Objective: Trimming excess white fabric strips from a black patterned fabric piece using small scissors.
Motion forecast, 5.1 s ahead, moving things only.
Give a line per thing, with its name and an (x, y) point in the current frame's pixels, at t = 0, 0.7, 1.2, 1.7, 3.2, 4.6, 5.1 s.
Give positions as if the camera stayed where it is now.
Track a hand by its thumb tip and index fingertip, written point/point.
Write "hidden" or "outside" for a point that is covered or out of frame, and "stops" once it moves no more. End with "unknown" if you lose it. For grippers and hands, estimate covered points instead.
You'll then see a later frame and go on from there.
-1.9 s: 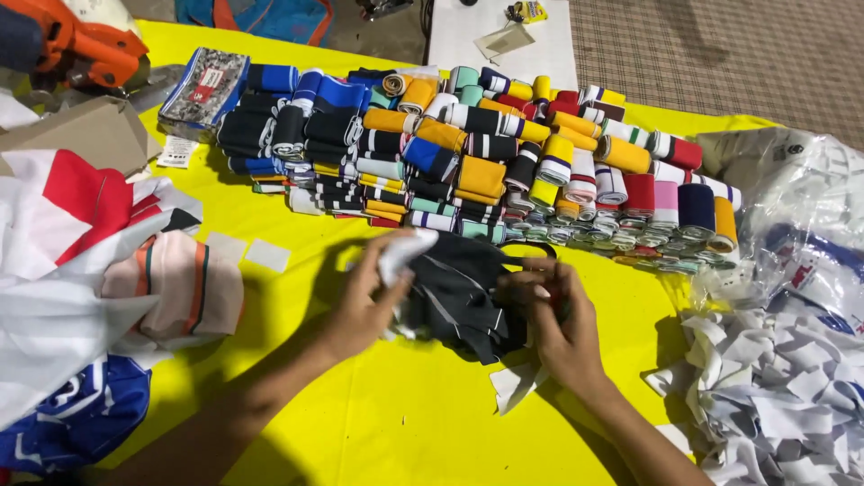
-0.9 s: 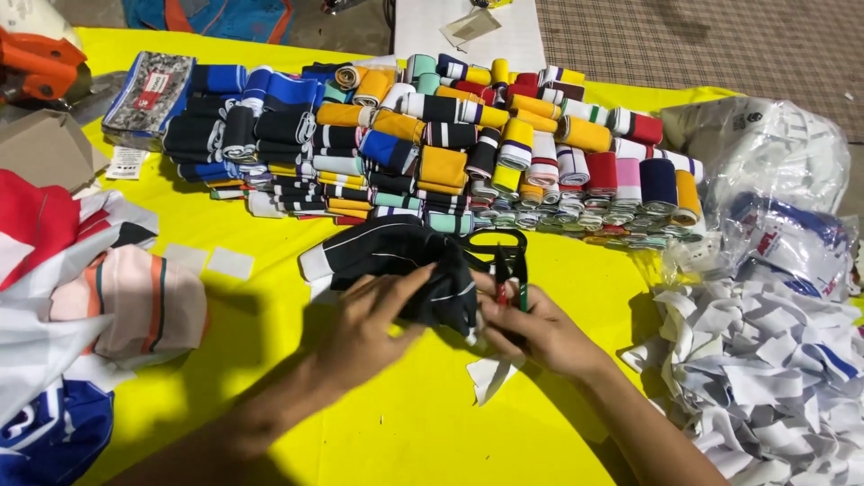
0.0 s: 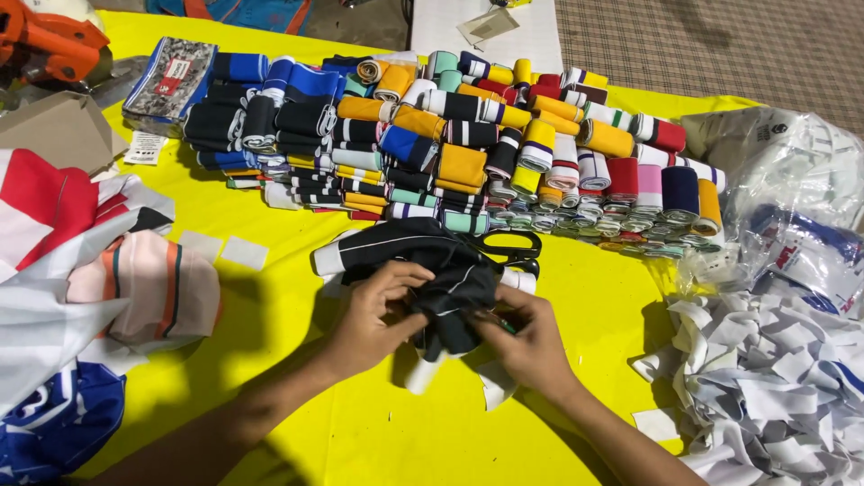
black patterned fabric with white edges: (429, 279) (464, 286) (468, 292) (466, 281) (362, 271) (414, 292) (419, 287)
small thread snips with red and green handles: (502, 321) (588, 257) (587, 242) (552, 256) (501, 281) (499, 288) (568, 281)
left hand: (430, 316)/(428, 273) (425, 309)/(427, 293) (360, 250)/(371, 247) (458, 345)/(441, 287) (442, 327)/(444, 294) (365, 275)/(400, 275) (406, 304)/(414, 284)
right hand: (458, 318)/(455, 302) (533, 265)/(551, 273) (554, 246)/(557, 274) (542, 292)/(531, 285) (501, 300)/(503, 298) (479, 322)/(482, 299) (500, 293)/(532, 300)

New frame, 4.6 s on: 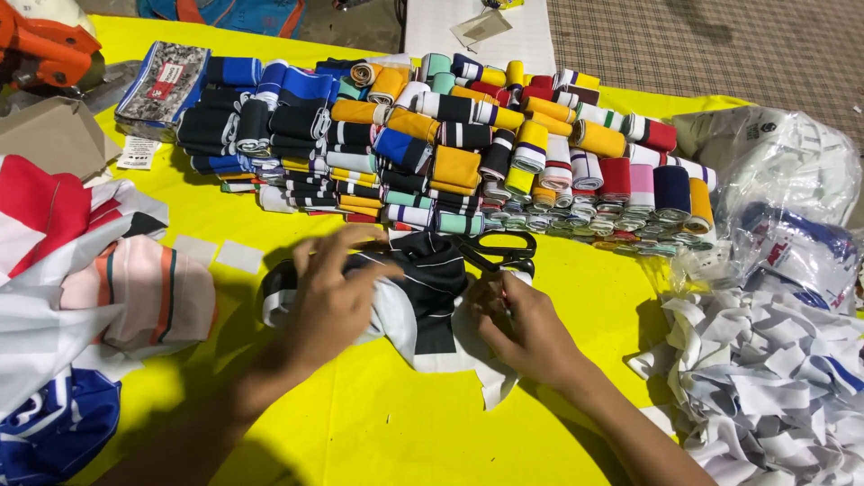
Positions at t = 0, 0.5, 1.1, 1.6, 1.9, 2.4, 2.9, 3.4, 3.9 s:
black patterned fabric with white edges: (412, 290) (417, 285) (447, 339) (437, 342) (420, 327) (427, 332) (426, 278) (385, 281) (409, 302)
small thread snips with red and green handles: (497, 286) (565, 279) (577, 261) (582, 270) (554, 272) (493, 272) (577, 229) (527, 267) (556, 236)
left hand: (363, 274)/(398, 274) (404, 302)/(412, 283) (432, 323)/(433, 289) (402, 300)/(409, 297) (364, 270)/(377, 261) (449, 369)/(403, 269) (297, 236)/(313, 182) (422, 343)/(434, 321) (416, 384)/(430, 339)
right hand: (478, 321)/(480, 298) (498, 291)/(530, 297) (577, 300)/(573, 284) (530, 300)/(569, 309) (514, 294)/(544, 316) (451, 288)/(502, 297) (509, 261)/(550, 272) (473, 302)/(509, 298) (498, 253)/(525, 253)

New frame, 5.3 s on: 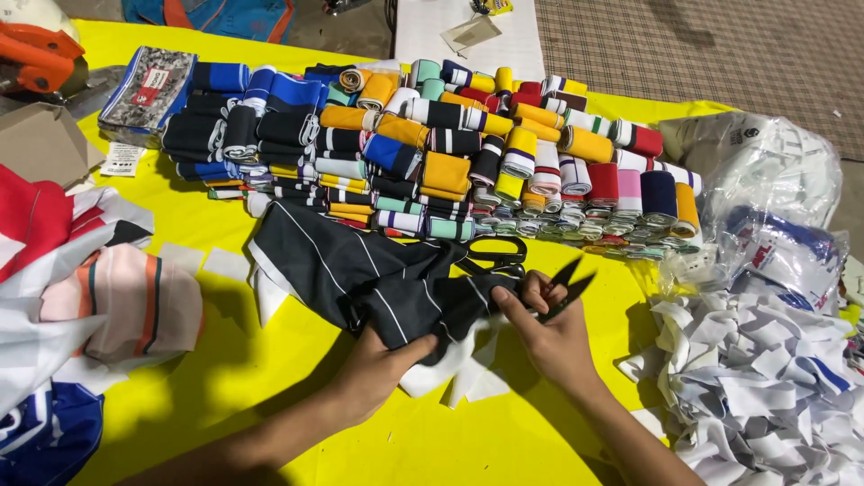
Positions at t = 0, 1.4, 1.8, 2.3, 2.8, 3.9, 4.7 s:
black patterned fabric with white edges: (378, 286) (359, 274) (362, 274) (364, 278) (364, 278) (360, 279) (367, 280)
small thread snips with red and green handles: (559, 293) (476, 335) (468, 344) (464, 341) (464, 333) (466, 336) (496, 318)
left hand: (434, 338)/(420, 301) (419, 302)/(407, 273) (430, 311)/(420, 283) (438, 325)/(425, 299) (438, 325)/(417, 294) (436, 323)/(412, 292) (406, 343)/(423, 325)
right hand: (499, 290)/(541, 317) (490, 320)/(445, 347) (472, 336)/(479, 383) (470, 341)/(469, 378) (472, 339)/(474, 376) (473, 342)/(441, 348) (480, 335)/(469, 318)

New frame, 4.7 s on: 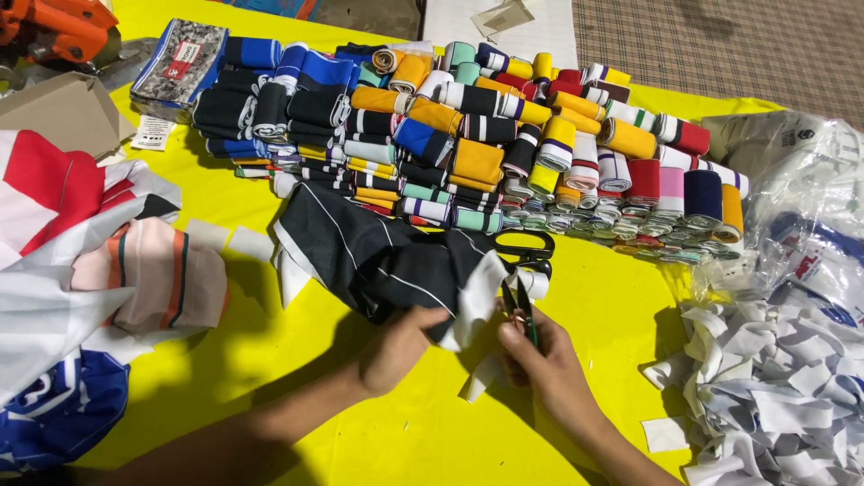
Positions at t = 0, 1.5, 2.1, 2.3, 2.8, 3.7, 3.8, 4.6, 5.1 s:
black patterned fabric with white edges: (389, 267) (409, 262) (407, 263) (406, 264) (406, 261) stops
small thread snips with red and green handles: (520, 313) (590, 301) (532, 307) (534, 307) (533, 299) (507, 313) (500, 317) (492, 332) (488, 336)
left hand: (426, 332)/(442, 315) (455, 311)/(440, 295) (459, 317)/(458, 329) (465, 333)/(431, 298) (477, 327)/(475, 320) (465, 321)/(465, 284) (464, 319)/(462, 296) (458, 312)/(455, 259) (466, 328)/(463, 271)
right hand: (503, 329)/(491, 311) (555, 297)/(570, 301) (498, 314)/(498, 313) (498, 315)/(502, 323) (502, 303)/(500, 305) (505, 321)/(483, 347) (506, 318)/(519, 354) (505, 332)/(460, 336) (499, 342)/(461, 337)

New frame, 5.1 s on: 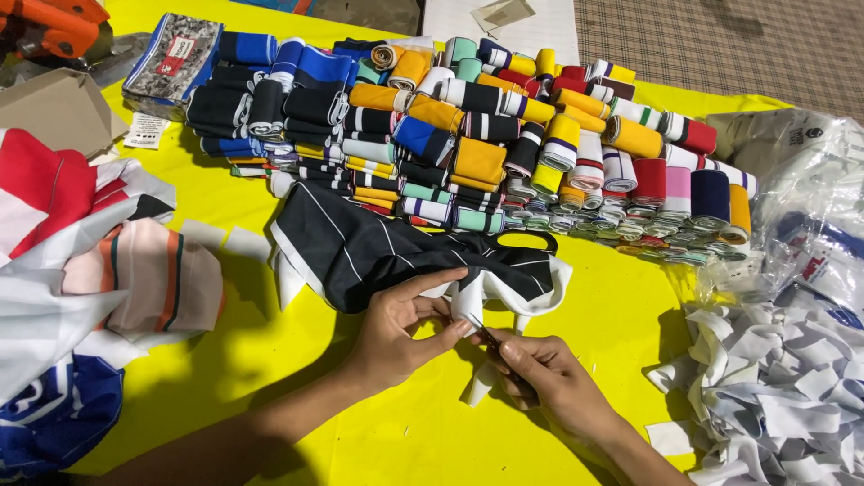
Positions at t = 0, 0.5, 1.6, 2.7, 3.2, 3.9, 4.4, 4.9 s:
small thread snips with red and green handles: (491, 339) (487, 336) (490, 339) (509, 341) (502, 341) stops
left hand: (470, 330)/(467, 272) (471, 334)/(468, 272) (474, 338)/(470, 274) (493, 334)/(488, 268) (488, 335)/(481, 270) (488, 336)/(480, 269) stops
right hand: (503, 345)/(464, 339) (501, 345)/(465, 351) (502, 344)/(492, 378) (520, 341)/(524, 383) (514, 347)/(508, 381) (515, 348)/(485, 364) (513, 349)/(480, 358) (512, 349)/(501, 382)

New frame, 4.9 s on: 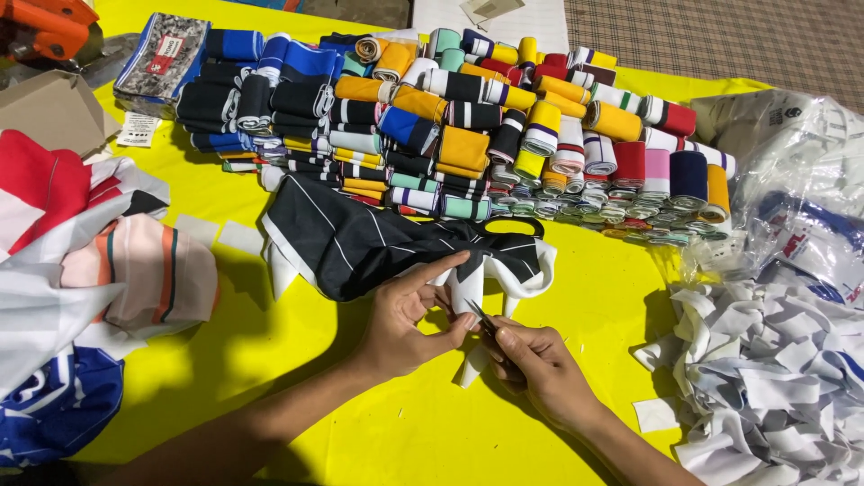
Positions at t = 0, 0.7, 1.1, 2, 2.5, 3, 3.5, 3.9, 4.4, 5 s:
right hand: (498, 330)/(489, 363) (500, 331)/(503, 369) (499, 333)/(467, 348) (495, 331)/(474, 359) (496, 332)/(467, 350) (495, 332)/(476, 360) (496, 334)/(488, 370) (495, 333)/(472, 359) (497, 335)/(497, 374) (494, 336)/(461, 336)

